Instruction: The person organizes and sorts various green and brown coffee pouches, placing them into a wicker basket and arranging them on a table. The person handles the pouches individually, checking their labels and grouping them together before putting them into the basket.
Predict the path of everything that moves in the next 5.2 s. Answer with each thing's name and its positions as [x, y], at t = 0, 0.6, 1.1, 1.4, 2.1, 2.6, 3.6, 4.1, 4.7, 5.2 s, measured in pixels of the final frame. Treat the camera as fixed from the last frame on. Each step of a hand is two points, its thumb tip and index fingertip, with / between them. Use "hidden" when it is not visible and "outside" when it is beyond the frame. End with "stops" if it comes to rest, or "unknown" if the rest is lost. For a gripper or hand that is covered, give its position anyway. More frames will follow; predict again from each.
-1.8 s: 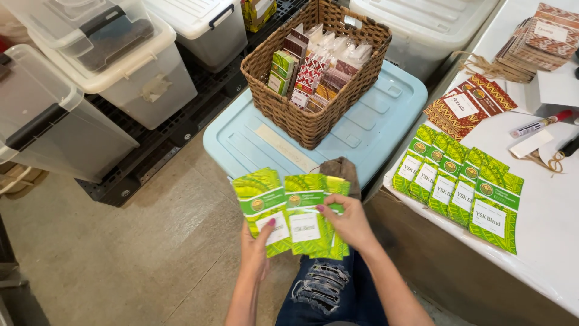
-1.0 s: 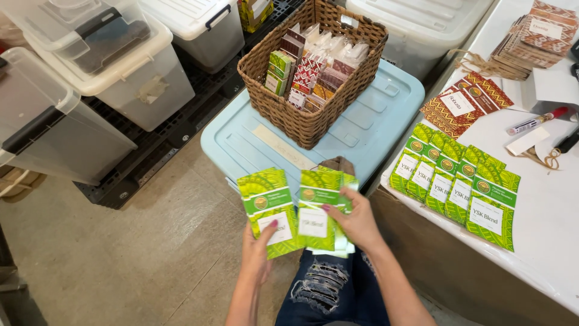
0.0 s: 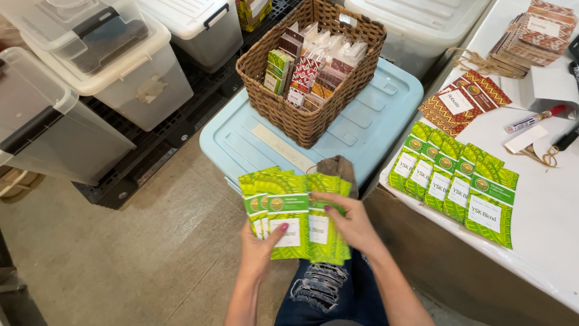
stack of green YSK Blend pouches: [277, 214] [271, 213] [274, 210] [268, 212] [261, 191] outside [538, 145] [408, 162] [295, 206] [276, 220]
small stack of green YSK Blend pouches: [329, 219] [321, 218] [319, 215] [327, 214] [363, 214] outside outside [509, 212] stops
left hand: [287, 226]/[276, 211] [284, 227]/[273, 213] [285, 222]/[279, 209] [277, 223]/[266, 207] [275, 200]/[266, 186] outside [554, 168]/[532, 155] [413, 182]/[406, 159] [300, 219]/[294, 211] [283, 230]/[276, 224]
right hand: [326, 210]/[312, 193] [320, 205]/[313, 206] [320, 205]/[317, 203] [331, 204]/[327, 175] [369, 205]/[419, 162] outside outside [518, 202]/[544, 181] [318, 200]/[318, 214] [333, 193]/[329, 190]

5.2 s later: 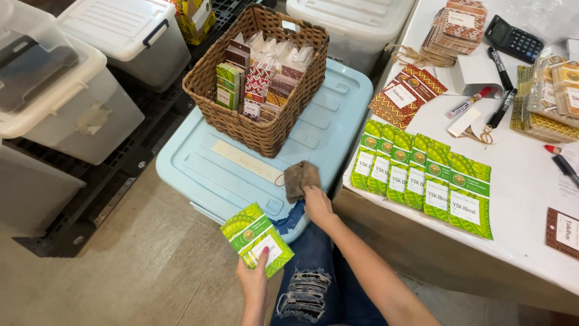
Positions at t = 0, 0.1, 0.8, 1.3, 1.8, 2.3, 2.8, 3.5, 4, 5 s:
stack of green YSK Blend pouches: [257, 240] [261, 235] [280, 229] [276, 230] [259, 231] [240, 229] [264, 232] [230, 232] [284, 243] [397, 267]
left hand: [266, 249]/[258, 243] [271, 246]/[262, 238] [278, 241]/[274, 230] [282, 241]/[271, 231] [256, 237]/[254, 229] [235, 237]/[234, 231] [255, 236]/[255, 229] [228, 237]/[228, 229] [277, 243]/[258, 235] [386, 275]/[386, 263]
right hand: [310, 199]/[305, 197] [301, 199]/[302, 200] [297, 222]/[292, 221] [293, 221]/[299, 227] [317, 216]/[297, 206] [310, 211]/[322, 170] [291, 222]/[291, 230] [303, 215]/[300, 217] [287, 238]/[302, 244] [404, 267]/[403, 246]

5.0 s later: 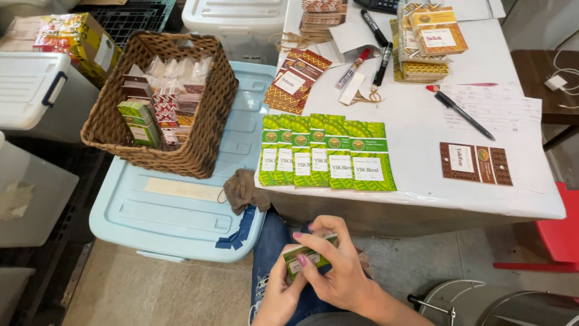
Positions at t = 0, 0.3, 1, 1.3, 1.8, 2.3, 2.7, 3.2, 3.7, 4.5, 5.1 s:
stack of green YSK Blend pouches: [309, 254] [326, 251] [386, 216] [397, 213] [418, 204] [436, 179] [414, 165] [415, 164] [411, 166] [422, 146] [420, 119]
left hand: [308, 263]/[310, 250] [312, 262]/[312, 257] [288, 224]/[287, 198] [307, 217]/[310, 187] [334, 216]/[344, 183] [316, 219]/[316, 191] [295, 198]/[296, 167] [303, 195]/[304, 167] [312, 190]/[302, 171] [407, 156]/[412, 169] [417, 125]/[406, 147]
right hand: [304, 254]/[297, 236] [300, 266]/[366, 221] [362, 213]/[423, 185] [375, 210]/[433, 182] [397, 198]/[463, 169] [412, 180]/[469, 138] [395, 165]/[425, 120] [393, 165]/[416, 122] [388, 164]/[412, 125] [406, 131]/[441, 105] [430, 123]/[435, 124]

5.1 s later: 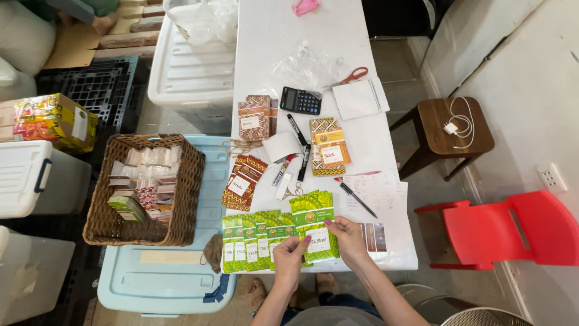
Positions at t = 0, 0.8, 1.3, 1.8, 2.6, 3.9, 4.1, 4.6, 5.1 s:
stack of green YSK Blend pouches: [315, 226] [320, 229] [320, 232] [319, 232] [323, 233] [318, 241] [316, 239] [341, 245] [338, 249]
black ballpoint pen: [358, 199] [358, 199] [358, 199] [358, 199] [358, 199] [402, 214] [437, 227] [419, 217] [392, 209]
left hand: [309, 236]/[304, 252] [311, 245]/[301, 259] [313, 248]/[307, 258] [306, 245]/[296, 265] [308, 245]/[308, 255] [312, 253]/[298, 240] [312, 251]/[298, 240] [337, 260]/[327, 245] [335, 262]/[321, 250]
right hand: [325, 223]/[327, 225] [332, 226]/[325, 218] [332, 230]/[326, 221] [333, 232]/[328, 220] [336, 233]/[330, 224] [391, 215]/[396, 213] [412, 215]/[420, 221] [405, 199]/[404, 214] [374, 194]/[382, 211]

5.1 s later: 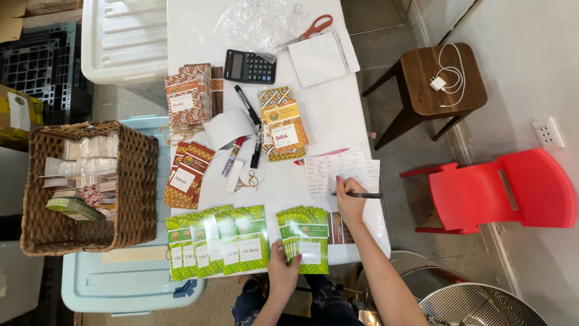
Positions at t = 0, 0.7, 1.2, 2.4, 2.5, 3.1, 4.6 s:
stack of green YSK Blend pouches: [304, 239] [303, 241] [304, 240] [269, 247] [267, 246] [240, 243] [276, 243]
black ballpoint pen: [358, 195] [357, 196] [356, 177] [300, 192] stops
left hand: [300, 254]/[286, 241] [300, 256]/[286, 243] [300, 254]/[287, 244] [267, 261]/[254, 252] [264, 260]/[253, 251] [237, 258]/[227, 240] [195, 274]/[206, 256]
right hand: [338, 178]/[348, 196] [341, 181]/[350, 198] [349, 172]/[351, 181] [268, 256]/[273, 240] [264, 262]/[272, 242] [235, 256]/[243, 238] [278, 251]/[286, 235]

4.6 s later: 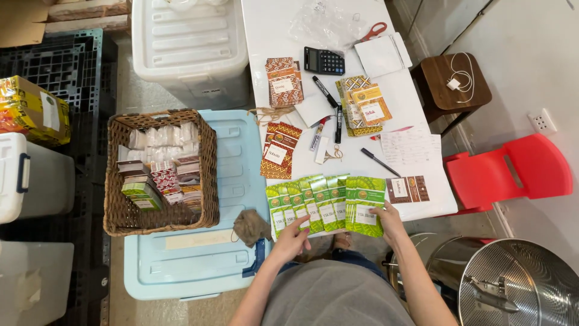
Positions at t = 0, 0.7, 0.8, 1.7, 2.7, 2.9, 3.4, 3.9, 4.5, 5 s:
stack of green YSK Blend pouches: [365, 206] [331, 202] [320, 203] [276, 221] [315, 187] [318, 191] [317, 196] [321, 197] [316, 190] [316, 195]
left hand: [307, 230]/[310, 217] [291, 207]/[268, 206] [292, 208]/[267, 205] [276, 224]/[260, 211] [323, 207]/[297, 172] [318, 198]/[308, 181] [316, 200]/[303, 183] [316, 201]/[307, 187] [318, 195]/[310, 182] [322, 197]/[312, 184]
right hand: [369, 211]/[372, 199] [338, 206]/[345, 193] [327, 207]/[334, 194] [280, 227]/[280, 203] [317, 193]/[326, 165] [321, 183]/[321, 179] [316, 186]/[317, 189] [323, 183]/[318, 187] [337, 181]/[317, 180] [326, 184]/[318, 188]

